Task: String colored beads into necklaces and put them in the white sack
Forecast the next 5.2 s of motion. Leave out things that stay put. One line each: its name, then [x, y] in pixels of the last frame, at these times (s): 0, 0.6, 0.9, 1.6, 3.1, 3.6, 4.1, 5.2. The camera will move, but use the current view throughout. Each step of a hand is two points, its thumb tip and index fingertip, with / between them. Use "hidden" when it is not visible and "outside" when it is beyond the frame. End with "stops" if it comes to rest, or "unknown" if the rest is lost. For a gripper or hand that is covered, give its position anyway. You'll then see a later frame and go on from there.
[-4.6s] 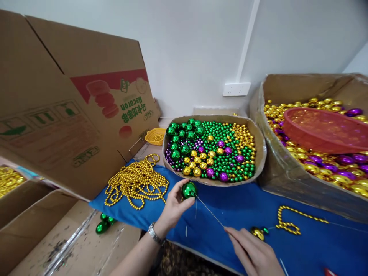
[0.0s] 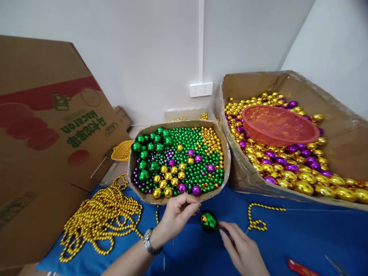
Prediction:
long beading needle: [200, 212] [207, 209] [219, 207] [210, 205] [207, 209] [210, 213] [219, 205] [217, 212]
large green bead: [209, 221] [218, 224] stops
small gold bead: [198, 209] [213, 219] [220, 224] hidden hidden hidden hidden hidden
medium purple bead: [196, 190] [196, 190] [200, 190] [189, 185] [194, 196] [202, 205] [207, 190] [210, 202]
left hand: [199, 205]/[200, 208] [196, 192]/[200, 191] [202, 193]/[203, 188] [186, 181]/[190, 177] [197, 198]/[198, 184] [205, 208]/[203, 195] [197, 175]/[201, 177] [210, 204]/[209, 193]
right hand: [223, 232]/[217, 222] [220, 227]/[213, 221] [226, 223]/[217, 217] [225, 226]/[217, 218] [224, 227]/[216, 219] [225, 228]/[216, 221] [233, 225]/[226, 217] [229, 226]/[220, 219]

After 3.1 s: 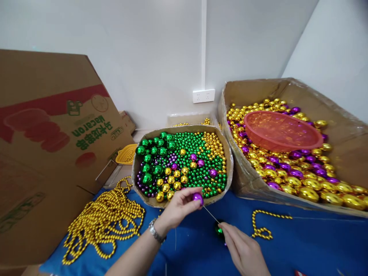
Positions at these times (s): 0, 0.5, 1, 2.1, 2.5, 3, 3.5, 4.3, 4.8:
long beading needle: [210, 214] [213, 218] [222, 210] [220, 217] [210, 208] [211, 208] [211, 208] [212, 207] [218, 204]
medium purple bead: [197, 199] [205, 209] [210, 194] [213, 206] [219, 218] [220, 219] [220, 219] [225, 222] [227, 219]
small green bead: hidden hidden hidden [204, 202] [198, 191] [199, 194] [199, 195] [216, 213] [222, 209]
left hand: [200, 201]/[202, 188] [208, 212]/[206, 199] [200, 179]/[204, 182] [213, 208]/[212, 197] [197, 188]/[200, 185] [199, 192]/[202, 190] [199, 192]/[202, 190] [210, 198]/[212, 200] [189, 178]/[190, 177]
right hand: [227, 233]/[219, 225] [228, 234]/[219, 227] [237, 231]/[229, 223] [232, 232]/[224, 224] [232, 235]/[223, 225] [232, 234]/[224, 225] [232, 234]/[223, 225] [232, 230]/[226, 231] [235, 230]/[230, 229]

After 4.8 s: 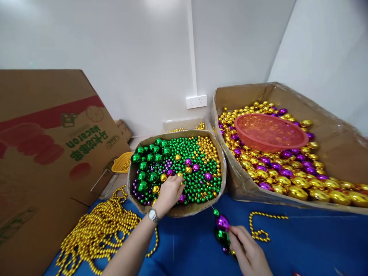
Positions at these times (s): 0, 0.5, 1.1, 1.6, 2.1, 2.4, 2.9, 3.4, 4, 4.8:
long beading needle: [213, 208] [208, 207] [202, 206] [204, 206] [204, 209] hidden hidden hidden hidden [201, 217]
medium purple bead: [222, 223] [219, 224] [214, 225] [216, 224] [214, 223] [212, 223] [223, 224] [221, 223] [217, 229] [196, 236]
small green bead: [216, 213] [212, 212] [208, 213] [210, 213] [207, 213] [206, 213] [217, 212] [214, 213] [210, 221] hidden
medium gold bead: hidden [186, 186] [189, 188] [191, 193] [198, 203] [197, 203] [210, 200] [206, 202] [201, 211] [201, 224]
small purple bead: hidden hidden hidden hidden hidden hidden hidden [193, 189] [193, 202] hidden
left hand: [183, 184]/[184, 182] [186, 188]/[189, 182] [185, 183]/[191, 185] [190, 192]/[192, 183] [199, 206]/[199, 195] [200, 209]/[199, 197] [203, 184]/[205, 185] [192, 186]/[196, 186] [195, 204]/[196, 201] [192, 202]/[194, 204]
right hand: [230, 234]/[225, 233] [227, 235]/[223, 236] [226, 237]/[220, 233] [227, 237]/[222, 232] [225, 236]/[220, 233] [223, 236]/[217, 226] [232, 231]/[230, 222] [231, 232]/[228, 222] [227, 240]/[223, 228] [213, 230]/[205, 227]

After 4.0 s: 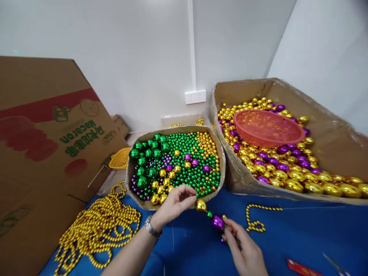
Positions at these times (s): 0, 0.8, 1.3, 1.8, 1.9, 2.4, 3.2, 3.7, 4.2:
long beading needle: hidden [202, 211] [204, 211] [206, 211] [203, 208] [198, 211] [202, 211] [207, 214] [208, 217]
medium purple bead: [218, 222] [204, 226] stops
medium gold bead: [201, 205] [202, 218] hidden hidden hidden hidden hidden hidden hidden
large green bead: hidden hidden hidden [166, 171] [172, 177] [183, 186] [183, 187] [194, 201] [195, 205]
left hand: [196, 198]/[196, 196] [194, 196]/[196, 198] [169, 170]/[170, 168] [164, 171]/[164, 162] [167, 174]/[171, 165] [188, 192]/[181, 173] [181, 195]/[193, 185] [195, 204]/[189, 183] [201, 215]/[193, 188]
right hand: [226, 233]/[222, 221] [214, 224]/[206, 220] unknown

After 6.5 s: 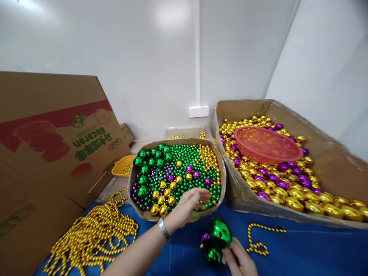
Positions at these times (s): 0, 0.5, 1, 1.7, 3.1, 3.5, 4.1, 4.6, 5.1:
long beading needle: [213, 217] hidden hidden [213, 214] [204, 273] outside outside stops
large green bead: [220, 233] hidden hidden [222, 226] [196, 264] [195, 262] [190, 265] stops
small gold bead: hidden hidden [200, 193] [207, 206] [184, 252] [182, 252] stops
left hand: [204, 196]/[210, 194] [219, 170]/[222, 169] [200, 190]/[202, 189] [210, 206]/[207, 201] [189, 255]/[190, 243] [198, 273]/[202, 249] outside outside/[223, 275] outside

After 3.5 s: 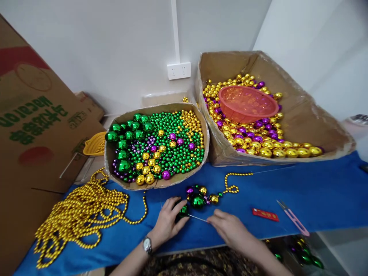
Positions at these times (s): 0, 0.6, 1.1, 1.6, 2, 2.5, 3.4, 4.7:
long beading needle: [198, 219] [212, 224] [212, 224] [212, 224] [212, 224] hidden hidden hidden
short gold bead strand with thread: [231, 184] [231, 184] [231, 184] [231, 184] [230, 175] [228, 189] [235, 190] [247, 183]
left hand: [186, 217]/[188, 201] [202, 220]/[207, 215] [202, 220]/[205, 214] [202, 222]/[206, 216] [202, 221]/[207, 215] [217, 176]/[222, 173] [167, 141]/[166, 147] [202, 188]/[207, 198]
right hand: [215, 221]/[208, 223] [212, 198]/[208, 197] [213, 192]/[210, 193] [217, 195]/[212, 194] [215, 190]/[215, 192] [217, 169]/[214, 163] [238, 175]/[233, 170] [211, 190]/[209, 178]

